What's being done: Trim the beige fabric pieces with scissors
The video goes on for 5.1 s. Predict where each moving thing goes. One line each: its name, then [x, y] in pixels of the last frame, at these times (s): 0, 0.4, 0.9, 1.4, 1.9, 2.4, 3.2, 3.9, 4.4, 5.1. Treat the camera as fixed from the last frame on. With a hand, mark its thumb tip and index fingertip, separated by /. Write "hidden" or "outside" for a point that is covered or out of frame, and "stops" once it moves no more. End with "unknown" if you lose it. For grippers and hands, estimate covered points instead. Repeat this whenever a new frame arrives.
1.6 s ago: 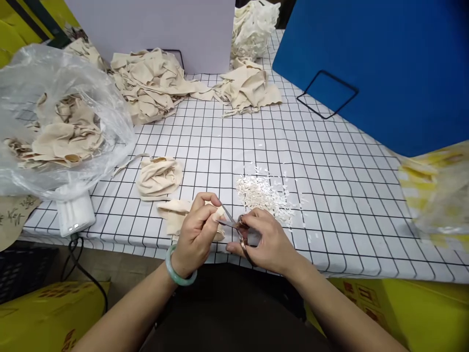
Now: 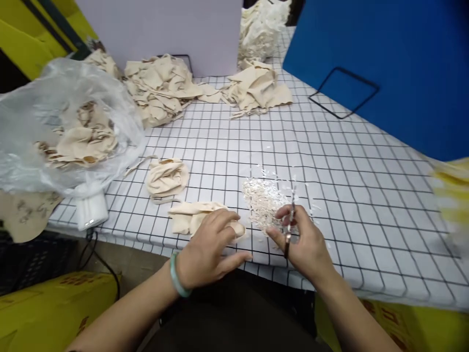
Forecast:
metal scissors: [291, 221] [210, 206] [199, 208] [221, 210] [211, 225] [223, 233] [226, 234] [313, 220] [213, 201] [171, 169]
beige fabric piece: [196, 217] [192, 224] [180, 229] [187, 227] [184, 222] [190, 232] [186, 229] [210, 227] [197, 218] hidden
beige fabric piece: [167, 179] [167, 179] [167, 179] [167, 179] [167, 179] [167, 179] [167, 179] [167, 179] [167, 179] [163, 188]
left hand: [236, 239]/[230, 239] [180, 205]/[181, 207] [168, 207]/[170, 209] [193, 239]/[201, 244] [179, 232]/[196, 238] [196, 226]/[209, 242] [206, 229]/[216, 245] [209, 210]/[203, 218] [189, 200]/[190, 201] [151, 169]/[154, 170]
right hand: [262, 225]/[276, 220] [196, 218]/[204, 208] [193, 215]/[190, 210] [199, 210]/[210, 208] [191, 230]/[203, 225] [208, 252]/[230, 246] [210, 250]/[236, 251] [273, 226]/[287, 214] [206, 206]/[206, 198] [174, 176]/[175, 172]

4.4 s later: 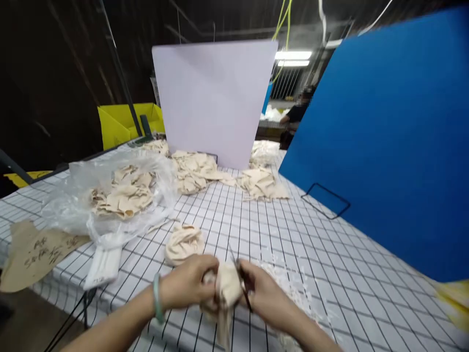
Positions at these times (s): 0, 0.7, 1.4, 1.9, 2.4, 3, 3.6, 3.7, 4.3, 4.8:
metal scissors: [240, 275] [200, 232] [203, 287] [229, 272] [227, 285] [237, 328] [241, 331] [241, 332] [262, 332] [308, 301]
beige fabric piece: [184, 243] [186, 248] [198, 257] [197, 268] [203, 267] [205, 273] [209, 275] [209, 275] [214, 274] [217, 291]
left hand: [217, 269]/[218, 270] [182, 228]/[184, 229] [178, 295]/[181, 307] [200, 308]/[210, 320] [204, 309]/[216, 328] [218, 304]/[225, 338] [224, 313]/[231, 346] [225, 314]/[231, 346] [252, 310]/[254, 339] [198, 290]/[189, 311]
right hand: [232, 279]/[233, 270] [201, 240]/[203, 236] [199, 292]/[207, 277] [205, 287]/[215, 279] [201, 308]/[212, 299] outside outside outside [245, 346]/outside [285, 304]/[293, 305]

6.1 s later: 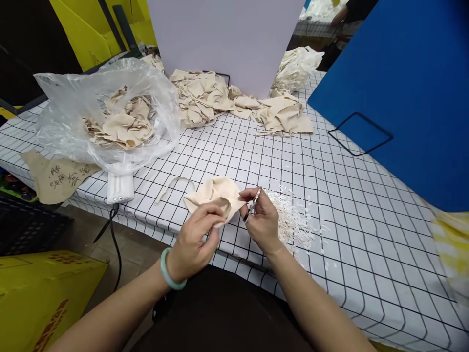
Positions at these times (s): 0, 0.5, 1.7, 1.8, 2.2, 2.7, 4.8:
metal scissors: [252, 205] [258, 214] [247, 236] [247, 235] [248, 235] [275, 243] [228, 220]
beige fabric piece: [216, 198] [215, 200] [216, 206] [217, 206] [216, 206] [230, 212] hidden
left hand: [221, 226]/[229, 221] [234, 216]/[240, 227] [236, 220]/[243, 237] [238, 221]/[244, 239] [241, 224]/[247, 242] [274, 229]/[271, 246] [222, 207]/[207, 185]
right hand: [244, 207]/[241, 196] [242, 207]/[243, 205] [230, 251]/[255, 254] [230, 251]/[254, 254] [230, 249]/[255, 255] [261, 244]/[284, 265] unknown

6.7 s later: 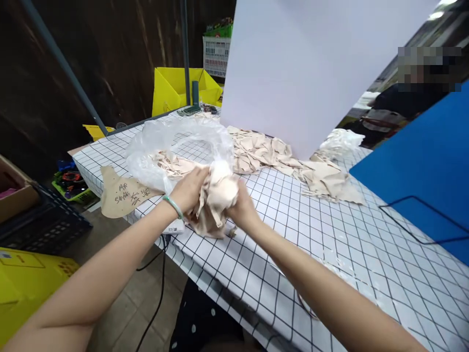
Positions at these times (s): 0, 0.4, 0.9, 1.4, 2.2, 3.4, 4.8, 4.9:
metal scissors: [302, 298] [302, 298] [302, 298] [302, 298] [302, 298] [306, 286] [316, 265] [319, 274]
bunch of beige fabric pieces: [214, 200] [218, 213] [206, 209] stops
beige fabric piece: hidden hidden [237, 193] [296, 274] [269, 265] [261, 233] [299, 258] [290, 252]
left hand: [202, 192]/[209, 180] [198, 210]/[207, 199] [250, 220]/[238, 200] [317, 288]/[306, 303] [274, 290]/[266, 279] [259, 201]/[278, 216] [307, 244]/[320, 264] [317, 258]/[327, 278]
right hand: [222, 203]/[225, 177] [252, 224]/[247, 219] [257, 168]/[258, 175] [362, 291]/[343, 267] [268, 261]/[272, 258] [313, 290]/[304, 289] [300, 277]/[301, 263] [304, 286]/[306, 277]

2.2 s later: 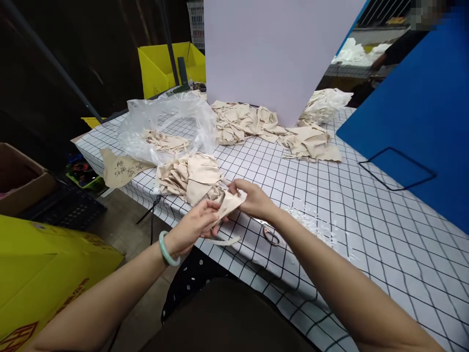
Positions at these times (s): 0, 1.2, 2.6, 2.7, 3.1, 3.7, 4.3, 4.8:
metal scissors: [267, 229] [265, 222] [261, 199] [268, 208] [287, 238] [287, 239] [290, 240] [344, 249]
beige fabric piece: [229, 203] [222, 180] [250, 194] [245, 192] [244, 203] [248, 203] [247, 204] [252, 207]
left hand: [223, 213]/[223, 210] [201, 143]/[214, 152] [251, 180]/[258, 191] [263, 193]/[269, 205] [278, 214]/[281, 229] [282, 216]/[282, 231] [285, 223]/[286, 237] [303, 242]/[296, 252]
right hand: [229, 201]/[231, 198] [275, 227]/[268, 228] [248, 206]/[255, 201] [254, 215]/[262, 213] [277, 249]/[290, 248] [277, 245]/[294, 257] [280, 245]/[299, 262] [312, 245]/[323, 247]

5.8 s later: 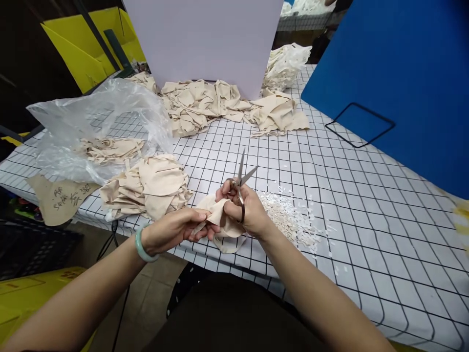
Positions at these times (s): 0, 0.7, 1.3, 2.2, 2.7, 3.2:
metal scissors: [239, 185] [231, 199] [255, 238] [256, 237] [310, 244] [237, 169]
beige fabric piece: [221, 218] [208, 239] [241, 218] [248, 221] [249, 251] [219, 191]
left hand: [208, 216]/[215, 230] [209, 197]/[218, 212] [240, 221]/[244, 237] [247, 225]/[256, 239] [253, 223]/[250, 230] [216, 170]/[224, 169]
right hand: [225, 209]/[226, 193] [213, 218]/[217, 210] [243, 252]/[267, 257] [245, 245]/[268, 258] [280, 244]/[292, 235] [235, 173]/[236, 170]

